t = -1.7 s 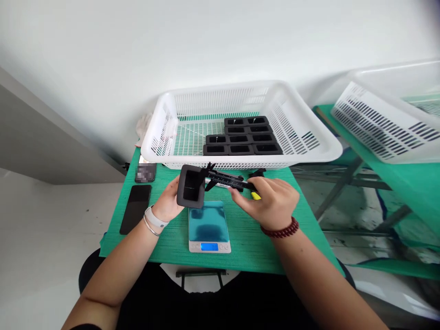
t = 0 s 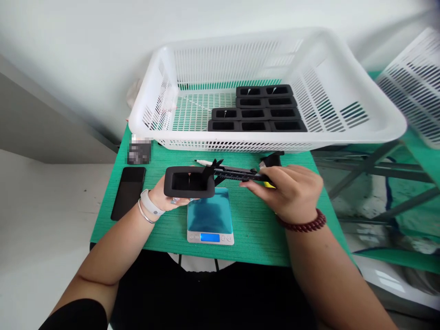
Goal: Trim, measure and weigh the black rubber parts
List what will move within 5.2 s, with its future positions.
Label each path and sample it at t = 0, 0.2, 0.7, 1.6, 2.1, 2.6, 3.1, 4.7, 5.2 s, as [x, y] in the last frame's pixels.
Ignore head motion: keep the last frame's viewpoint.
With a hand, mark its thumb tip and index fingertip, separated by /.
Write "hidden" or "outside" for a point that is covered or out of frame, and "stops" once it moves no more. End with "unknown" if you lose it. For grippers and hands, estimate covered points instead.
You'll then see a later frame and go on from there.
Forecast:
black rectangular rubber part: [189, 182] [193, 184] [210, 182] [197, 172] [191, 168] [188, 167] [190, 167] [202, 192] [194, 183]
black caliper: [249, 176] [265, 167] [245, 169] [341, 206] [311, 181] [312, 187] [313, 197] stops
black flexible scrap of sheet: [272, 159] [272, 159] [272, 159] [272, 159] [272, 159] [266, 162] [250, 174] [215, 195] [194, 185]
left hand: [188, 170]/[198, 172] [192, 181]/[202, 171] [200, 173]/[211, 170] [191, 167]/[198, 154] [183, 161]/[192, 157] [181, 160]/[190, 154] [183, 159]/[192, 154] [201, 208]/[206, 172] [185, 175]/[200, 166]
right hand: [241, 179]/[261, 181] [250, 173]/[271, 175] [239, 175]/[252, 171] [342, 212]/[347, 212] [298, 171]/[296, 172] [266, 159]/[270, 162] [244, 177]/[242, 172] [218, 182]/[209, 181] [192, 200]/[210, 166]

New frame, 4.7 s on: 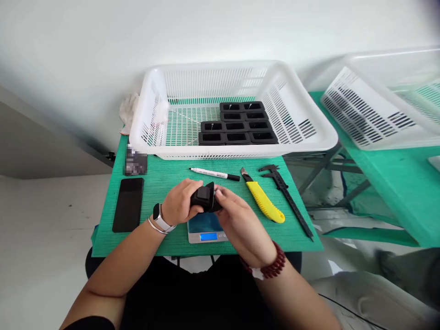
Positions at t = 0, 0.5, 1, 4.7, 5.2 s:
black rectangular rubber part: [203, 197] [194, 191] [190, 186] [192, 188] [196, 184]
black flexible scrap of sheet: [215, 199] [198, 192] [221, 190] [196, 220] [209, 190]
left hand: [203, 211]/[205, 180] [186, 184]/[197, 175] [187, 175]/[196, 177] [184, 171]/[197, 180] [193, 180]/[189, 169]
right hand: [215, 188]/[207, 187] [194, 205]/[207, 175] [226, 197]/[222, 175] [205, 216]/[204, 191] [219, 193]/[230, 163]

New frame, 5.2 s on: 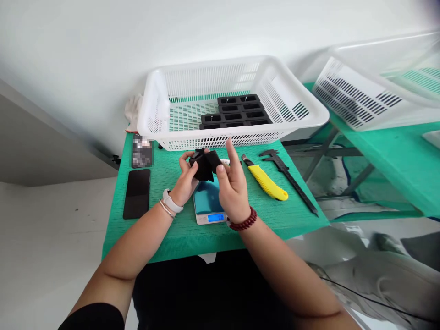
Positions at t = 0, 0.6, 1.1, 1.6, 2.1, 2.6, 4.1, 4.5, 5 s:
black rectangular rubber part: [201, 166] [194, 159] [192, 158] [191, 158] [189, 157] [193, 158] [199, 162] stops
black flexible scrap of sheet: [214, 162] [206, 166] [204, 169] [203, 167] [210, 158] [205, 168] [213, 167] stops
right hand: [223, 167]/[231, 139] [206, 159]/[207, 164] [205, 166]/[209, 170] [208, 167]/[211, 172] [214, 154]/[209, 159] [206, 164]/[205, 165] [212, 168]/[212, 168] stops

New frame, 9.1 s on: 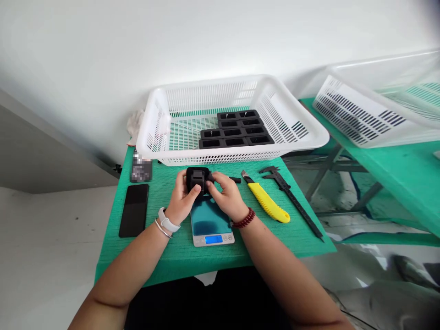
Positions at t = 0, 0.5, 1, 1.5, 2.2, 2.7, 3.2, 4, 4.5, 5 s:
black flexible scrap of sheet: [210, 180] [210, 181] [210, 183] [215, 176] [212, 180] [211, 181] [213, 180] [217, 178] [225, 171] [215, 177]
left hand: [198, 185]/[193, 172] [193, 182]/[193, 172] [193, 182]/[193, 173] [202, 186]/[193, 179] [185, 173]/[186, 170] [187, 174]/[186, 170] [190, 176]/[188, 171] [198, 181]/[184, 176] [203, 186]/[198, 182] [193, 178]/[190, 175]
right hand: [207, 182]/[209, 187] [206, 184]/[209, 189] [206, 185]/[208, 188] [214, 177]/[213, 182] [207, 183]/[213, 189] [208, 184]/[212, 186] [209, 182]/[215, 188] [213, 180]/[216, 185] [223, 169]/[220, 176] [218, 172]/[213, 183]

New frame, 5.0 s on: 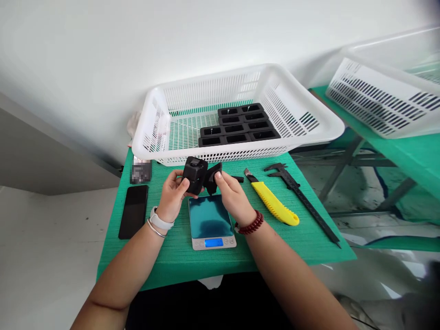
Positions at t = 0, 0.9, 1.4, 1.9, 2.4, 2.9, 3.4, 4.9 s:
black rectangular rubber part: [195, 174] [194, 176] [198, 181] [200, 183] [199, 181] [199, 180] [198, 179] [184, 175]
black flexible scrap of sheet: [213, 177] [209, 178] [214, 180] [215, 181] [214, 177] [215, 177] [213, 179] [206, 188]
left hand: [188, 179]/[188, 175] [193, 181]/[192, 174] [196, 186]/[197, 179] [195, 183]/[199, 178] [197, 186]/[199, 179] [197, 186]/[198, 179] [196, 185]/[197, 178] [183, 176]/[183, 170]
right hand: [215, 172]/[211, 184] [206, 183]/[208, 182] [209, 183]/[215, 188] [210, 186]/[217, 188] [210, 180]/[217, 188] [211, 180]/[218, 189] [210, 183]/[216, 188] [201, 186]/[204, 187]

